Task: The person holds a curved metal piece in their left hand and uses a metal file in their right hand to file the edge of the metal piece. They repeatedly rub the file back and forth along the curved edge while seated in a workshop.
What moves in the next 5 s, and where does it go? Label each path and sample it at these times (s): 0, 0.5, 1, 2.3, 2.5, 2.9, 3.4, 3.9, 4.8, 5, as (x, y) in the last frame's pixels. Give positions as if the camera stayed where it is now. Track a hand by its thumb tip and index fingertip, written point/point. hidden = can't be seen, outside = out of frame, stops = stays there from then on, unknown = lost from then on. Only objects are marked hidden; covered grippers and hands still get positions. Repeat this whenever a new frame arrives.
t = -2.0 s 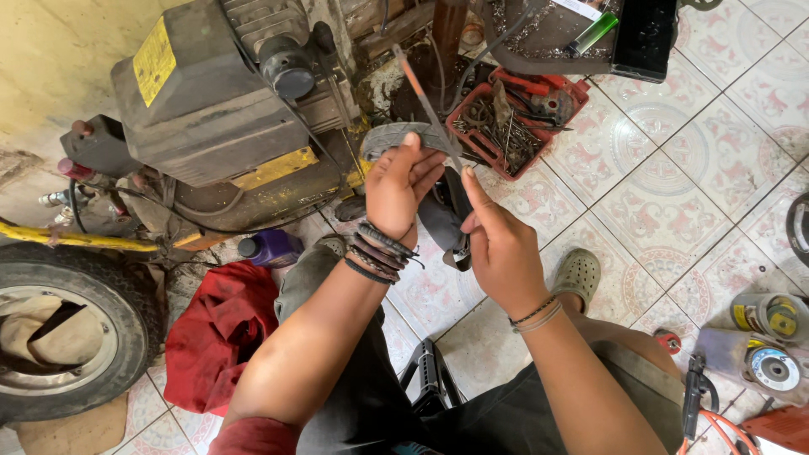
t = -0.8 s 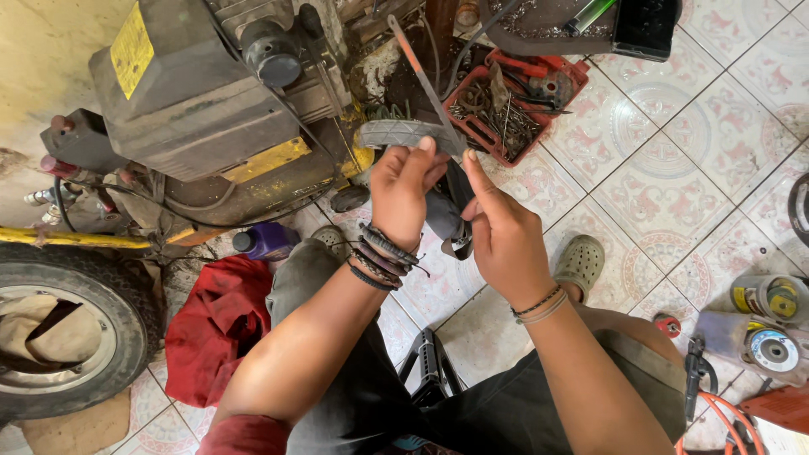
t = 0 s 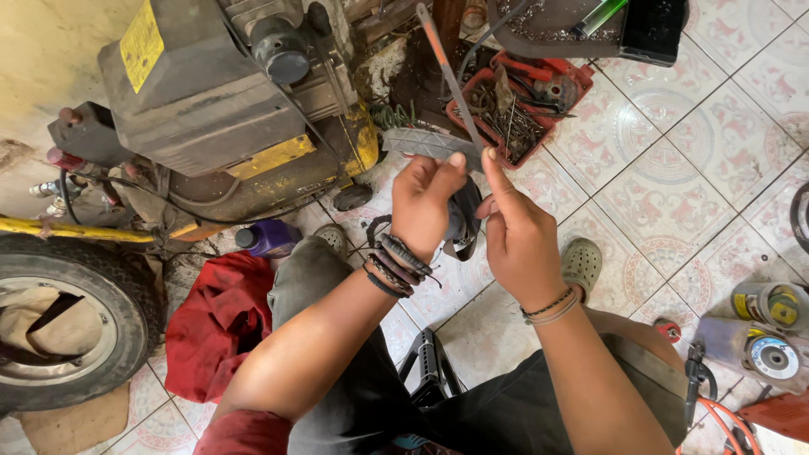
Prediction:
curved grey strip: (432, 143) (412, 125) (422, 134) (406, 124) (426, 136) (410, 128) (410, 128) (415, 131) (417, 132) (421, 138)
thin metal blade with orange tip: (453, 80) (430, 96) (429, 90) (420, 102) (429, 90) (422, 99) (423, 98) (428, 94) stops
left hand: (451, 160)/(449, 174) (431, 136)/(432, 153) (442, 149)/(439, 165) (422, 131)/(424, 151) (443, 148)/(444, 165) (432, 138)/(432, 159) (431, 138)/(434, 157) (437, 144)/(436, 161) (441, 148)/(440, 165) (447, 155)/(444, 173)
right hand: (502, 206)/(488, 155) (492, 214)/(473, 166) (490, 210)/(472, 161) (485, 217)/(463, 168) (489, 210)/(469, 160) (486, 213)/(464, 166) (486, 215)/(465, 167) (489, 214)/(470, 165) stops

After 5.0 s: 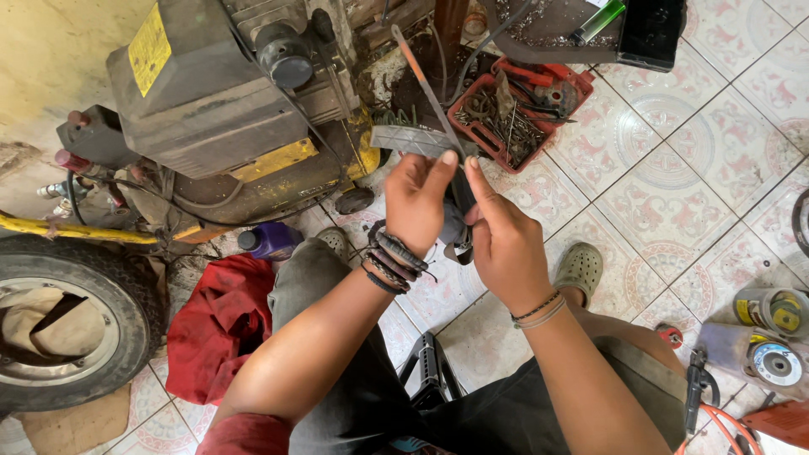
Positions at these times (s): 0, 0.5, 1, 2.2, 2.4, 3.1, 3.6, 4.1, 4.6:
curved grey strip: (422, 142) (421, 140) (423, 142) (437, 152) (413, 132) (402, 127) (406, 131) (410, 135) (418, 140)
thin metal blade with orange tip: (430, 94) (430, 95) (432, 96) (449, 85) (429, 99) (417, 105) (424, 103) (425, 98) (430, 96)
left hand: (448, 158)/(445, 175) (442, 157)/(439, 176) (449, 160)/(446, 176) (466, 176)/(461, 189) (436, 149)/(436, 161) (422, 137)/(422, 158) (428, 142)/(433, 157) (433, 151)/(434, 167) (445, 157)/(441, 176)
right hand: (489, 212)/(469, 163) (489, 214)/(470, 164) (490, 216)/(470, 166) (500, 205)/(481, 150) (489, 217)/(467, 168) (483, 218)/(459, 170) (486, 219)/(464, 169) stops

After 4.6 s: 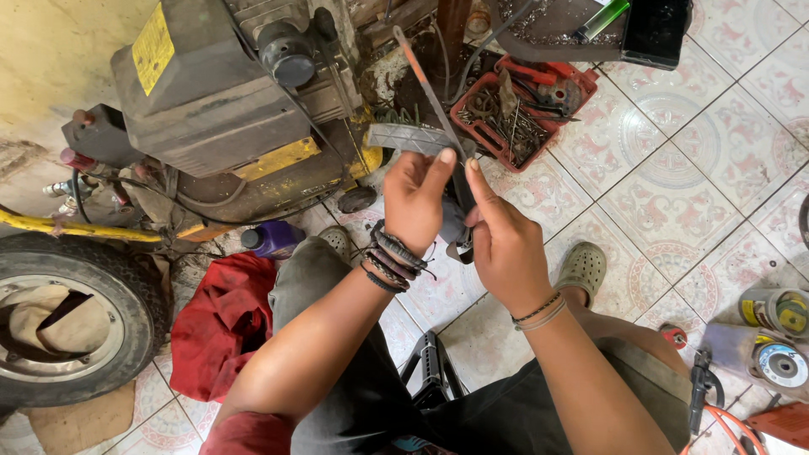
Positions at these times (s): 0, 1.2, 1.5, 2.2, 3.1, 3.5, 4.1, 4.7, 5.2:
curved grey strip: (420, 139) (436, 145) (445, 154) (436, 148) (422, 134) (418, 133) (424, 138) stops
thin metal blade with orange tip: (431, 95) (446, 92) (457, 88) (448, 93) (439, 101) (436, 102) (439, 100) (447, 92) (443, 95)
left hand: (447, 156)/(442, 175) (458, 166)/(455, 179) (477, 174)/(456, 199) (461, 167)/(459, 183) (444, 150)/(443, 171) (439, 148)/(440, 166) (448, 156)/(447, 175) (457, 164)/(456, 177) (454, 161)/(452, 175)
right hand: (488, 215)/(470, 167) (500, 213)/(481, 160) (500, 211)/(489, 154) (496, 215)/(481, 161) (492, 219)/(474, 167) (490, 219)/(472, 168) (490, 217)/(474, 166) (493, 213)/(480, 159) (492, 213)/(477, 160)

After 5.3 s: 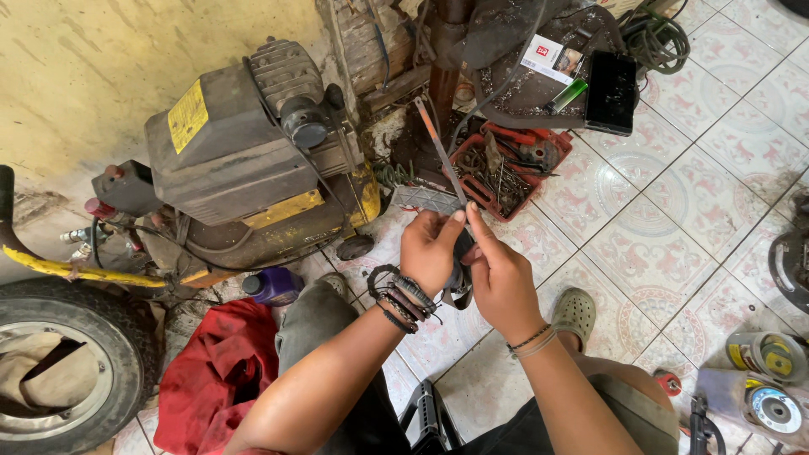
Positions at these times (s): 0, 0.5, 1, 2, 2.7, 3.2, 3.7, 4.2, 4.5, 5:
curved grey strip: (431, 200) (435, 201) (430, 201) (426, 201) (415, 188) (413, 188) (407, 184) (407, 181) (423, 194) (427, 198)
thin metal blade with orange tip: (444, 154) (446, 153) (441, 152) (438, 156) (431, 163) (429, 165) (427, 168) (427, 169) (434, 158) (439, 152)
left hand: (454, 217)/(453, 229) (459, 219)/(457, 231) (453, 217)/(452, 230) (451, 216)/(450, 225) (434, 199)/(436, 210) (436, 200)/(438, 213) (425, 196)/(428, 206) (425, 189)/(429, 204) (447, 205)/(447, 218) (451, 216)/(451, 228)

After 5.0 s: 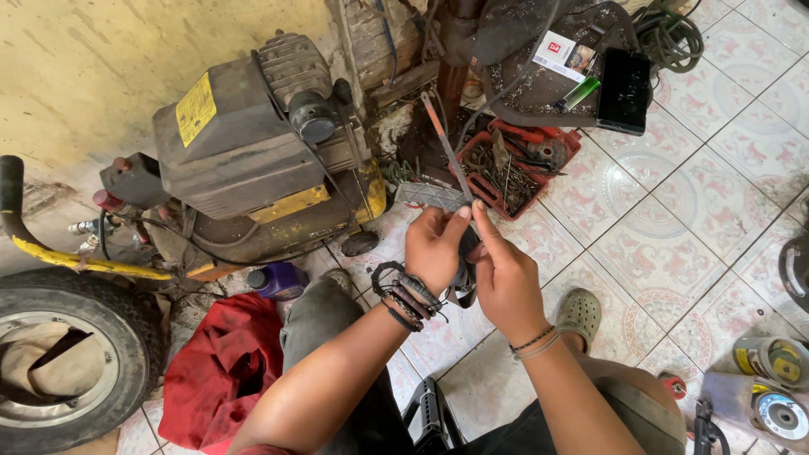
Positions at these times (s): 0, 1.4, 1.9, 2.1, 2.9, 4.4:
left hand: (459, 214)/(458, 227) (464, 217)/(460, 228) (463, 218)/(461, 226) (450, 200)/(450, 211) (462, 213)/(459, 224) (445, 199)/(445, 213)

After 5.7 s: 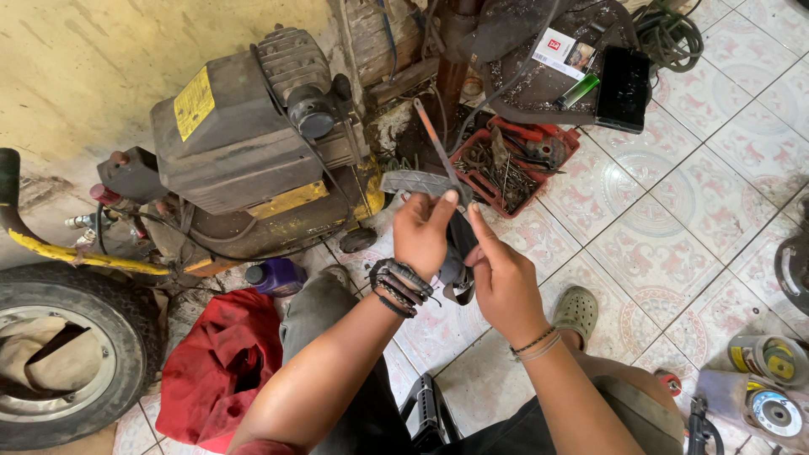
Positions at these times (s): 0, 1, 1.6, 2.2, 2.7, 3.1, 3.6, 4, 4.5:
curved grey strip: (425, 183) (433, 180) (553, 88) (549, 92) (546, 90) (536, 106) (543, 104) (540, 108) (536, 110)
thin metal blade with orange tip: (442, 154) (453, 151) (771, 25) (648, 14) outside outside outside outside outside
left hand: (451, 197)/(449, 210) (453, 193)/(454, 203) (576, 102)/(571, 113) (564, 103)/(559, 120) (559, 102)/(553, 122) (554, 121)/(549, 136) (558, 117)/(553, 134) (557, 122)/(552, 137) (554, 123)/(548, 140)
right hand: (488, 257)/(473, 210) (495, 247)/(481, 202) (702, 90)/(664, 114) (658, 43)/(640, 62) (695, 22)/(669, 44) (667, 14)/(646, 37) (672, 20)/(649, 43) (655, 9)/(635, 31) (659, 2)/(638, 19)

